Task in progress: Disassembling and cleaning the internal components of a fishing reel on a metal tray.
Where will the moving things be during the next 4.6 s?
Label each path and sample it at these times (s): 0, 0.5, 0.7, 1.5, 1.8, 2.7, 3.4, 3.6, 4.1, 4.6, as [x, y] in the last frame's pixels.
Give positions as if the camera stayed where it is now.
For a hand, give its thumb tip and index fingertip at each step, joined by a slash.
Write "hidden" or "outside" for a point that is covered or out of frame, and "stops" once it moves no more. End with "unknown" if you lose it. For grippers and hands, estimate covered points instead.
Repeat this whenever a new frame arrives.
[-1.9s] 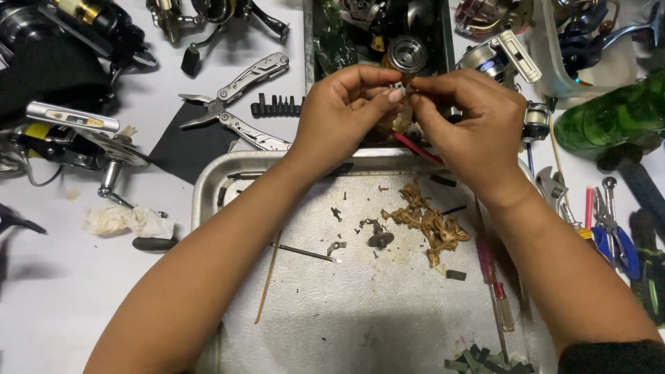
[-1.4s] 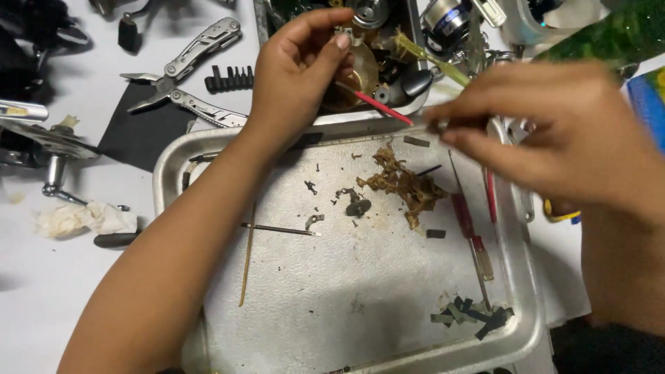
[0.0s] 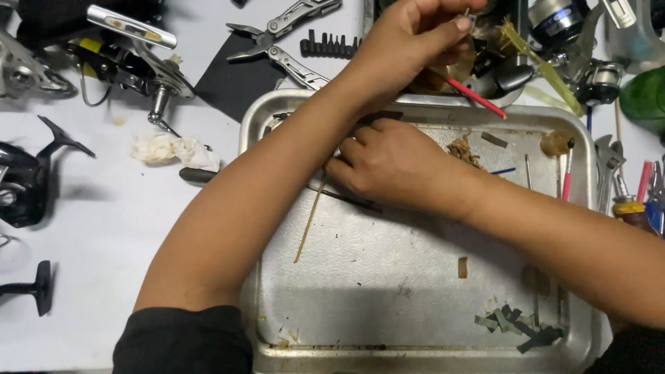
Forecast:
small gray metal reel slider: [471, 16] [467, 5] [467, 1] outside outside [478, 23] stops
thin bamboo skewer: [313, 213] outside outside outside outside [651, 2] [644, 18] [641, 26] stops
left hand: [467, 24]/[481, 4] [464, 13]/outside [460, 7]/outside outside [451, 6]/outside [475, 28]/outside [476, 31]/[489, 0] stops
right hand: [345, 162]/[347, 165] [562, 77]/[553, 70] outside [501, 34]/[507, 27] [481, 49]/[480, 42] [553, 20]/[604, 12] [546, 33]/[595, 26] [541, 41]/[591, 31] [538, 43]/[585, 36] [543, 41]/[594, 32]

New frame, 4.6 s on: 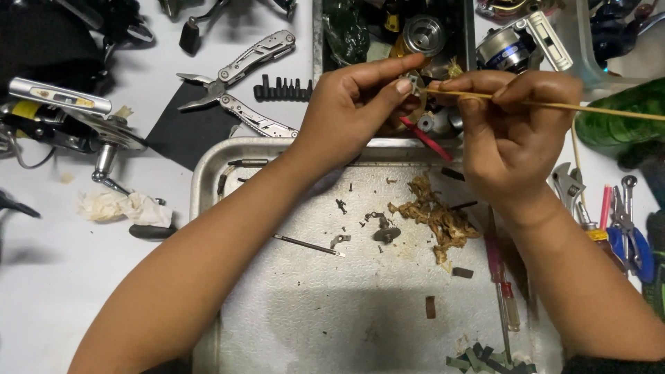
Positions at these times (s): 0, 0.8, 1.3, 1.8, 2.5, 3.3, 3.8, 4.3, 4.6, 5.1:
thin bamboo skewer: [549, 105] [547, 109] [549, 112] [548, 113] [560, 112] [562, 106] [559, 109] [555, 110] [555, 112] [561, 108]
right hand: [472, 98]/[513, 95] [469, 98]/[510, 98] [467, 105]/[509, 105] [466, 105]/[508, 108] [472, 105]/[513, 106] [490, 97]/[530, 101] [483, 102]/[523, 104] [481, 102]/[522, 103] [475, 103]/[515, 105] [488, 100]/[530, 104]

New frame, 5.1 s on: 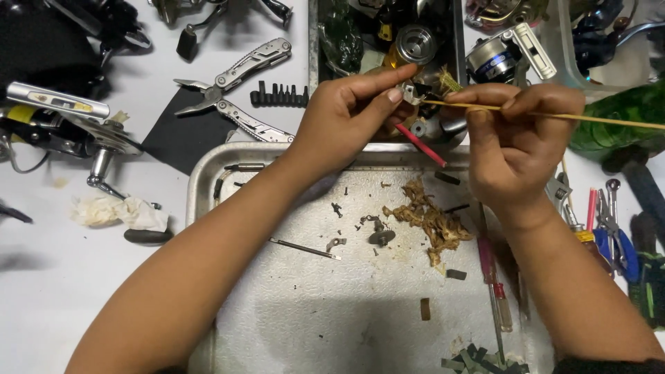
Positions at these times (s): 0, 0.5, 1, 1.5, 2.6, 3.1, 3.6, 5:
small gray metal reel slider: [408, 93] [411, 102] [413, 104] [409, 101] [416, 112] [416, 102] stops
thin bamboo skewer: [547, 114] [544, 112] [548, 111] [550, 91] [541, 102] [549, 107] [543, 115] [576, 99]
left hand: [401, 97]/[414, 68] [407, 108]/[420, 79] [409, 105]/[423, 80] [410, 109]/[424, 74] [415, 119]/[419, 78] [406, 108]/[411, 71] [410, 111]/[421, 87] [402, 109]/[418, 86]
right hand: [479, 107]/[518, 110] [471, 109]/[508, 108] [470, 113]/[508, 110] [493, 95]/[530, 90] [481, 101]/[516, 99] [491, 101]/[528, 102] [478, 106]/[519, 108] [497, 100]/[533, 97]

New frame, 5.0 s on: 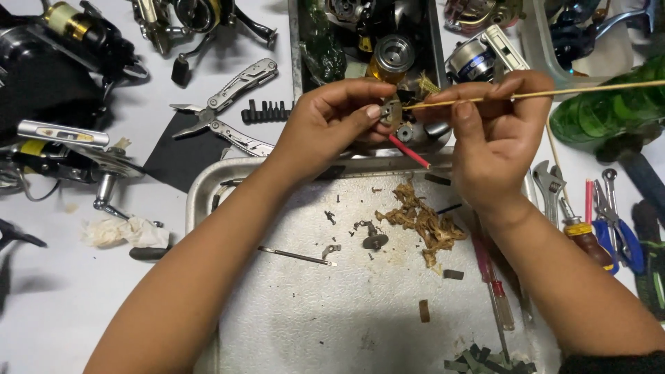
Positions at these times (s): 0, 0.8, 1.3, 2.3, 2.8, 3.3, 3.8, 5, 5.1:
small gray metal reel slider: [390, 111] [391, 118] [395, 115] [394, 118] [392, 125] [397, 129] [390, 115] stops
thin bamboo skewer: [534, 95] [514, 109] [514, 115] [508, 95] [509, 95] [506, 88] [519, 90] [511, 171] [511, 170]
left hand: [378, 116]/[392, 93] [385, 126]/[397, 102] [395, 139]/[401, 94] [400, 141]/[399, 101] [396, 147]/[400, 107] [400, 149]/[404, 110] [395, 138]/[400, 98] [394, 139]/[392, 102] [391, 137]/[392, 103]
right hand: [462, 101]/[495, 96] [441, 114]/[473, 111] [444, 114]/[481, 111] [446, 108]/[475, 98] [433, 113]/[458, 103] [430, 117]/[447, 107] [453, 104]/[475, 88] [420, 137]/[431, 137] [425, 139]/[435, 142]

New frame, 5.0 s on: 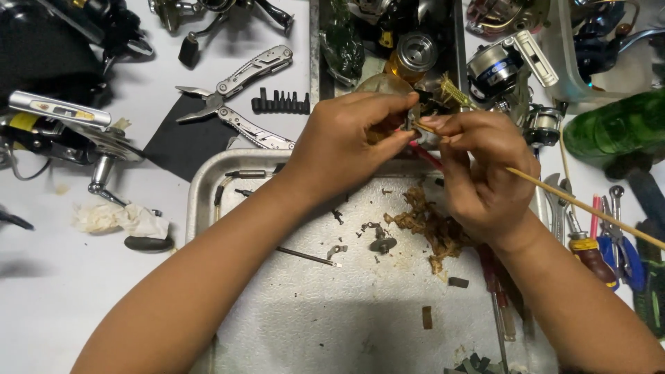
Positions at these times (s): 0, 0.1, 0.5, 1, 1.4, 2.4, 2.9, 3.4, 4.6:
small gray metal reel slider: [412, 118] [412, 118] [410, 119] [414, 127] [412, 126] [411, 116] [415, 120] [415, 124] [392, 102]
thin bamboo skewer: [540, 184] [540, 183] [541, 179] [536, 109] [529, 116] [552, 132] [552, 166] [536, 175] [551, 107]
left hand: [414, 140]/[417, 101] [411, 139]/[416, 103] [411, 139]/[416, 104] [424, 145]/[418, 107] [419, 141]/[415, 107] [409, 137]/[410, 108] [411, 147]/[415, 115] [412, 145]/[416, 119] [397, 123]/[400, 88]
right hand: [444, 141]/[459, 142] [449, 144]/[462, 148] [444, 141]/[456, 145] [467, 119]/[488, 110] [470, 119]/[492, 111] [495, 120]/[520, 123] [455, 143]/[473, 141] [433, 139]/[441, 139] [517, 97]/[547, 83]

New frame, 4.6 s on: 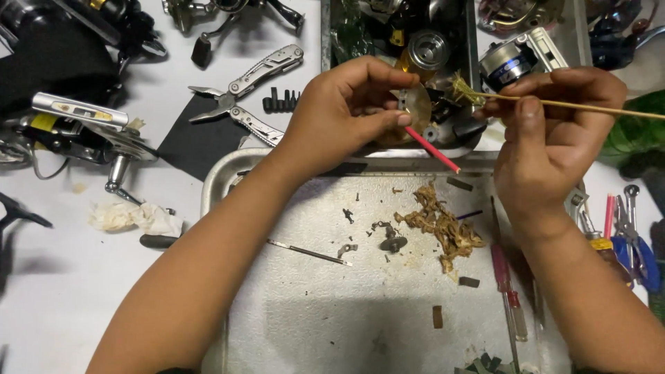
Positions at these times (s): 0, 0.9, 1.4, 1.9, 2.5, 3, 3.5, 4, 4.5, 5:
small gray metal reel slider: [403, 101] [390, 88] [393, 84] [391, 90] [393, 92] [394, 97] [395, 98] hidden hidden hidden
thin bamboo skewer: [566, 105] [527, 187] [492, 223] stops
small dark sandpaper strip: [469, 282] [469, 282] [469, 282] [469, 282] [469, 282] [469, 282] [469, 282] [469, 282] [476, 269] [474, 279]
left hand: [408, 122]/[411, 87] [395, 104]/[406, 72] [395, 96]/[397, 90] [386, 102]/[405, 80] [381, 103]/[407, 68] [398, 103]/[400, 95] [397, 104]/[404, 85] [397, 110]/[398, 120] [383, 113]/[373, 120] [340, 165]/[329, 168]
right hand: [531, 95]/[562, 81] [509, 277]/[524, 208] [504, 263]/[513, 250] [460, 242]/[473, 239] [478, 230]/[480, 222] [539, 201]/[540, 192] [513, 205]/[508, 195] [502, 290]/[491, 269] [483, 281]/[484, 275] [506, 322]/[498, 304]

